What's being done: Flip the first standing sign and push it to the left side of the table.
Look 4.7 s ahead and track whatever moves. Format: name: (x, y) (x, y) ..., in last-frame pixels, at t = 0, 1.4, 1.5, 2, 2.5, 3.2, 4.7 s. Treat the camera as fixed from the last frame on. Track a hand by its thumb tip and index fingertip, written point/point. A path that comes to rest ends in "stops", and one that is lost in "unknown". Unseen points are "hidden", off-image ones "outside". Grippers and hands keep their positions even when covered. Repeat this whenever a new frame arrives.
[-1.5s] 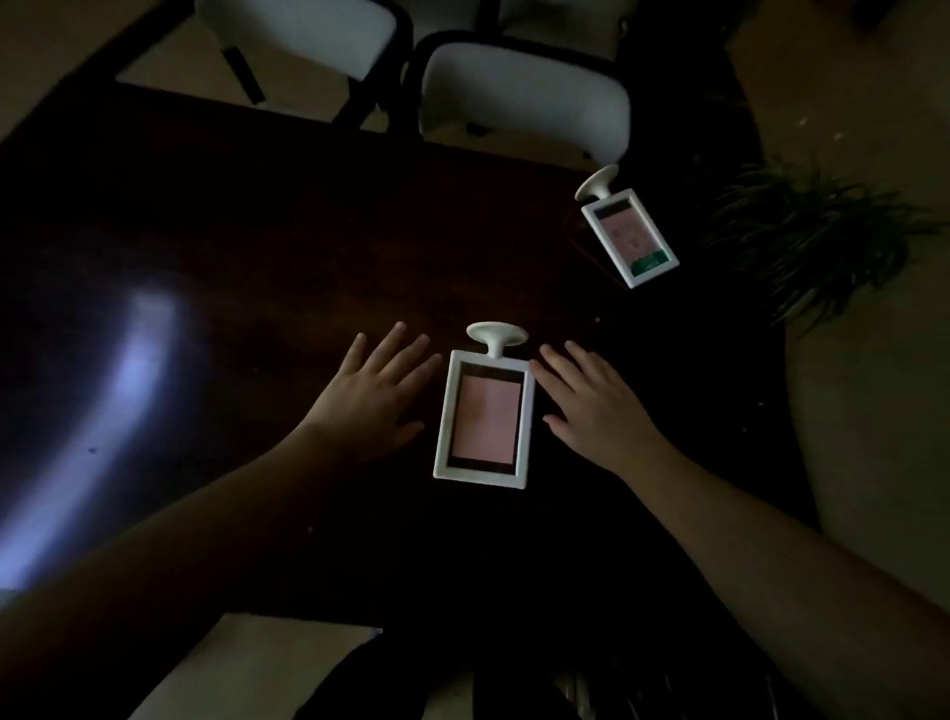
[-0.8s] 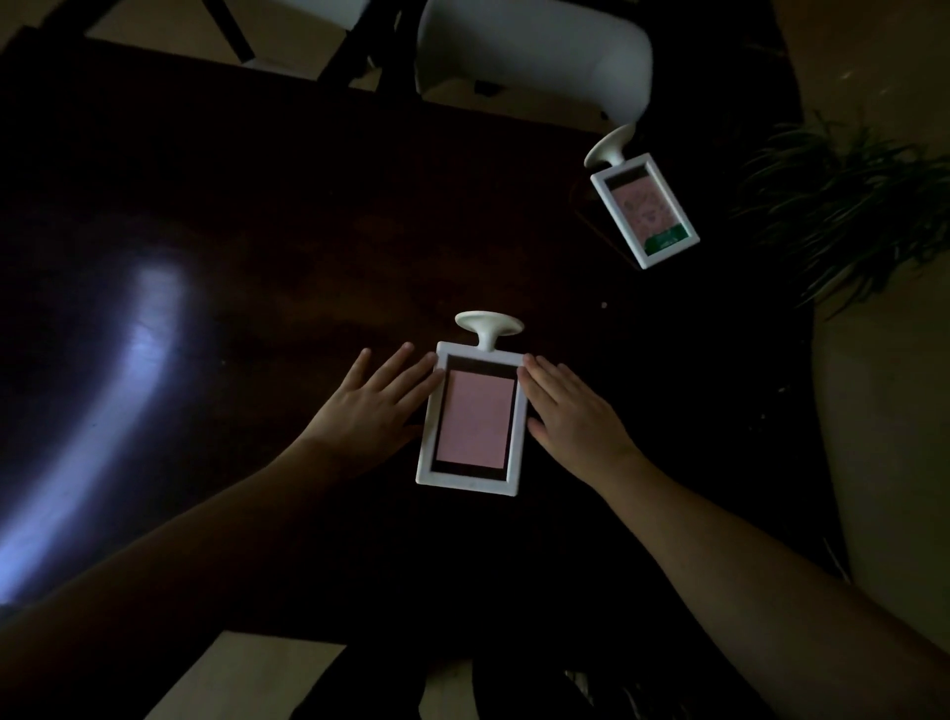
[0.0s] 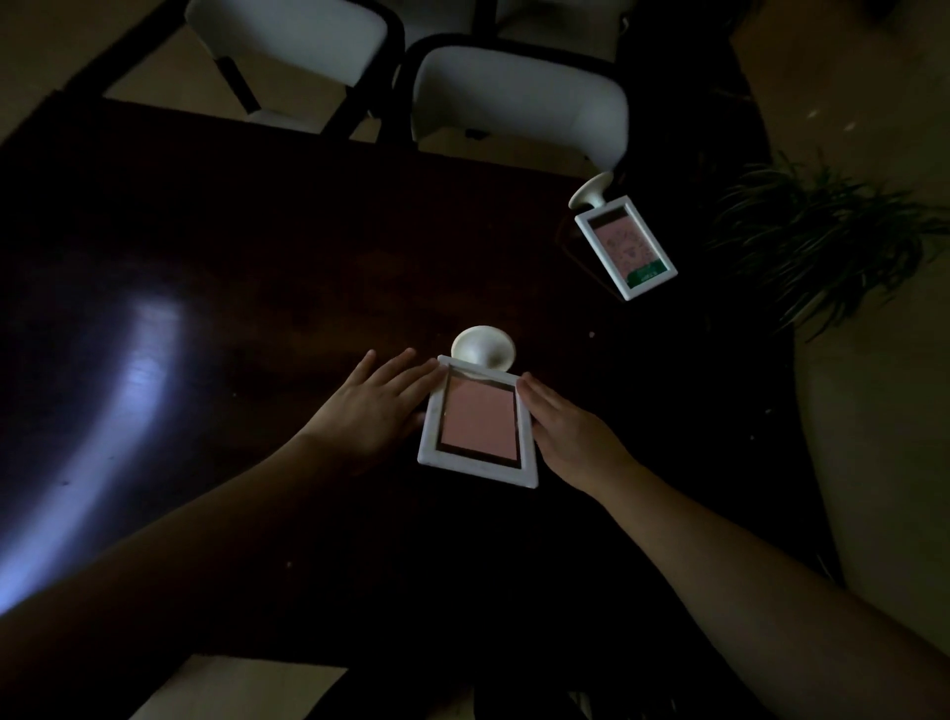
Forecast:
white standing sign with pink card: (479, 417) (469, 327) (468, 324) (466, 322) (465, 322) (463, 322) (270, 353)
left hand: (430, 410)/(437, 360) (424, 322)/(429, 335) (423, 323)/(429, 333) (429, 343)/(418, 328) (450, 421)/(433, 363) (458, 432)/(444, 378) (290, 472)/(276, 416)
right hand: (532, 419)/(522, 375) (508, 346)/(504, 342) (506, 344)/(503, 339) (499, 348)/(500, 340) (500, 401)/(493, 358) (483, 414)/(482, 372) (303, 451)/(320, 396)

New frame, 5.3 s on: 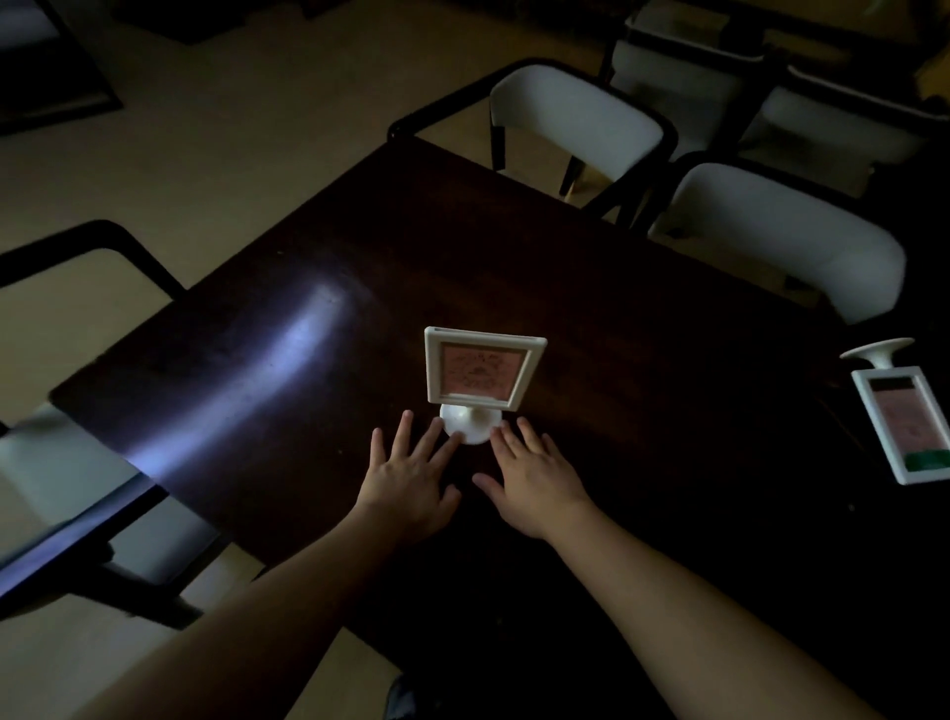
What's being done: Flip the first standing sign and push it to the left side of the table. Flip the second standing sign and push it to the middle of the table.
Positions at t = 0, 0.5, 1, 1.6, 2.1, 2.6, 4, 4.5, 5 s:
white standing sign with pink card: (481, 373) (446, 339) (393, 282) (346, 231) (320, 212) (318, 212) hidden hidden hidden
left hand: (460, 486)/(458, 425) (431, 445)/(428, 392) (373, 381)/(379, 337) (330, 325)/(333, 288) (309, 304)/(311, 270) (312, 301)/(307, 265) (808, 681)/(820, 537) (839, 560)/(836, 457) (768, 523)/(751, 445)
right hand: (476, 470)/(496, 423) (444, 430)/(466, 387) (384, 368)/(414, 337) (341, 317)/(371, 288) (320, 297)/(349, 270) (325, 308)/(349, 277) (891, 708)/outside (932, 582)/outside (880, 456)/(948, 427)

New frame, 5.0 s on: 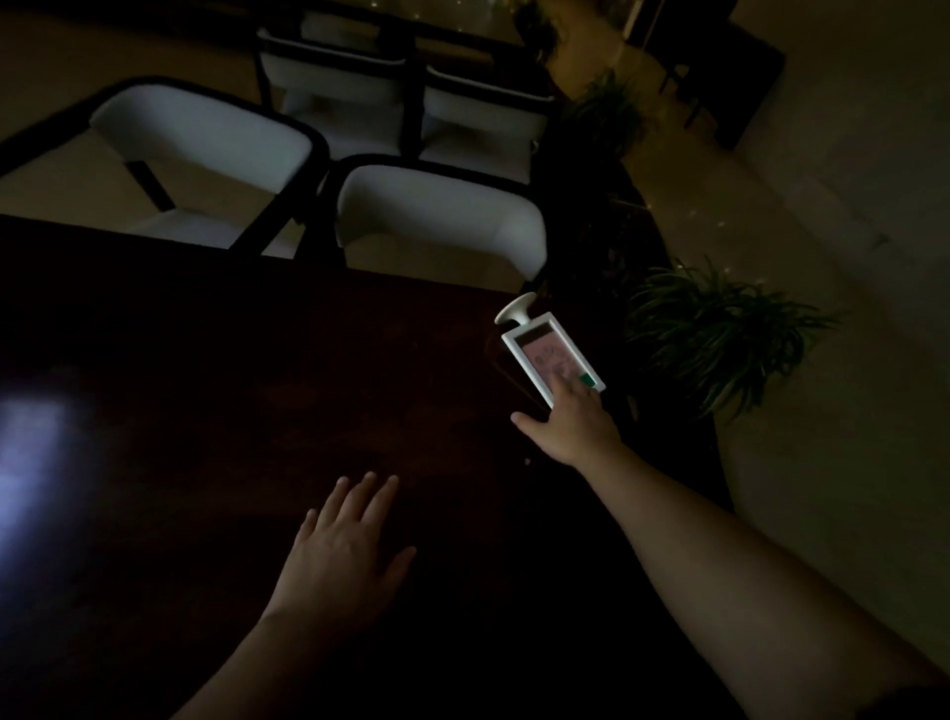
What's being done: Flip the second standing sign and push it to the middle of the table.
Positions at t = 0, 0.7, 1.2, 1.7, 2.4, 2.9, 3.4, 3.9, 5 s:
white standing sign with pink and green card: (552, 358) (547, 366) (508, 437) (480, 478) (478, 469) (409, 428) (407, 480) (408, 477) (413, 474)
left hand: (415, 545)/(388, 466) (419, 537)/(393, 472) (411, 541)/(387, 480) (412, 544)/(392, 468) (452, 570)/(444, 487) (397, 606)/(394, 526) (400, 623)/(382, 540) (402, 611)/(371, 527) (386, 599)/(376, 527)
right hand: (516, 414)/(558, 366) (526, 392)/(555, 326) (520, 489)/(490, 393) (520, 500)/(445, 442) (484, 518)/(480, 508) (441, 478)/(441, 456) (440, 503)/(440, 476) (436, 557)/(449, 510) (415, 596)/(418, 533)

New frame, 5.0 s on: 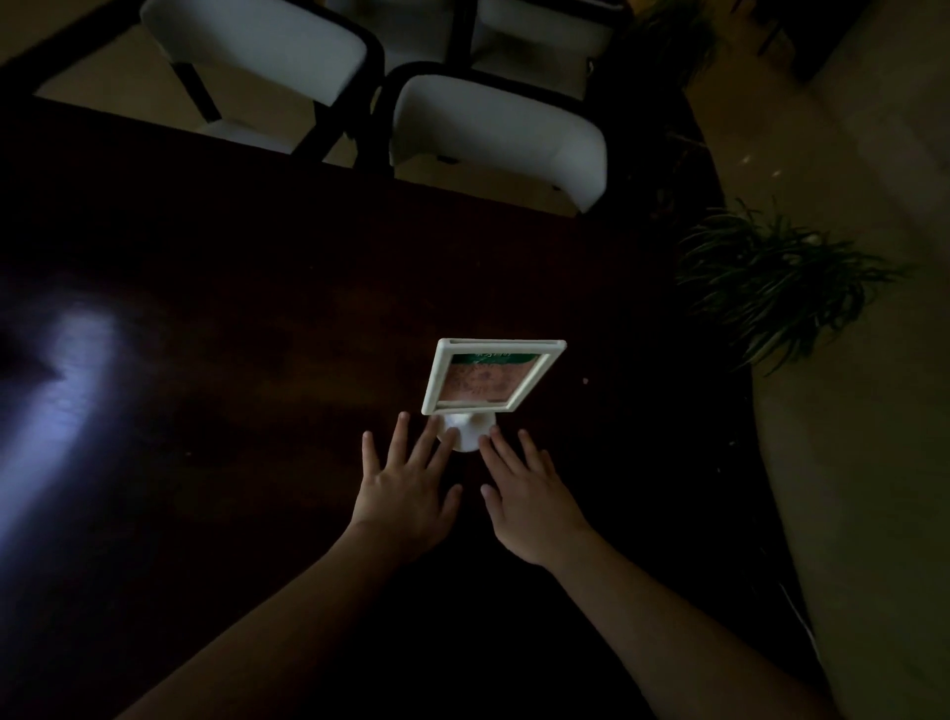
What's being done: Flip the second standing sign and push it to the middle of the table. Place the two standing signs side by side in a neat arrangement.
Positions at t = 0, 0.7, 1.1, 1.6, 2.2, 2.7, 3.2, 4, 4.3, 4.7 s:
white standing sign with pink and green card: (485, 379) (410, 380) (349, 374) (247, 365) (141, 333) (56, 303) (6, 277) outside outside outside
left hand: (460, 484)/(449, 424) (416, 496)/(398, 435) (353, 494)/(334, 431) (236, 487)/(227, 423) (114, 457)/(114, 394) (11, 428)/(20, 367) outside outside outside outside
right hand: (484, 485)/(486, 433) (436, 486)/(434, 434) (374, 483)/(375, 429) (264, 478)/(274, 421) (145, 449)/(165, 394) (45, 425)/(77, 370) outside/(30, 352) outside/(3, 334) outside outside

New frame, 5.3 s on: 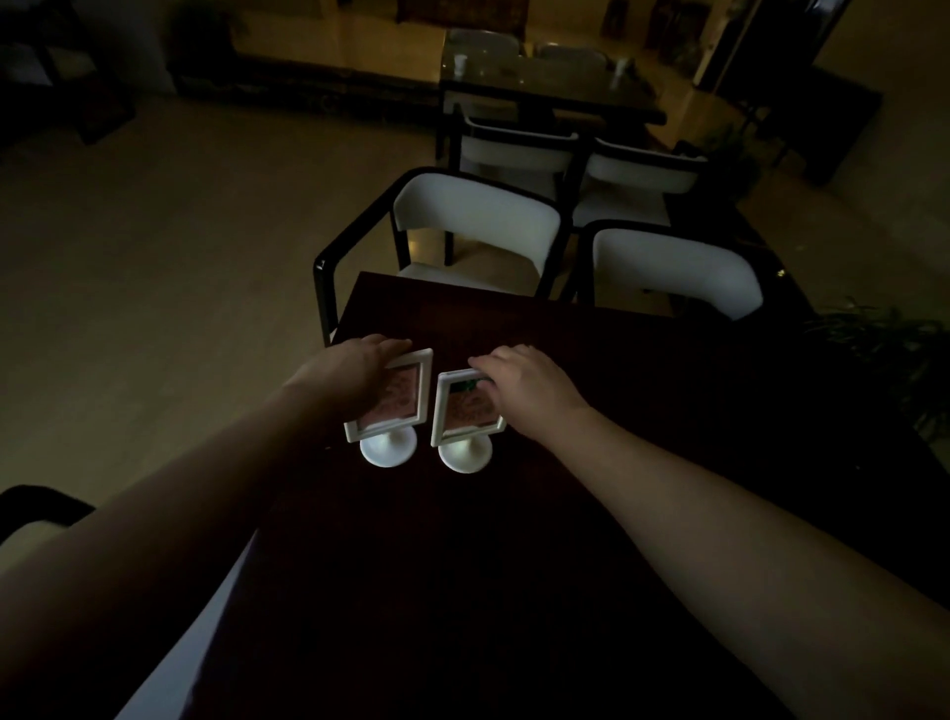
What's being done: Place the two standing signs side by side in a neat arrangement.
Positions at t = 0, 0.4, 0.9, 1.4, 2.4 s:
left hand: (380, 378)/(405, 339) (371, 379)/(406, 350) (375, 370)/(406, 359) (384, 367)/(409, 359) (400, 382)/(414, 333)

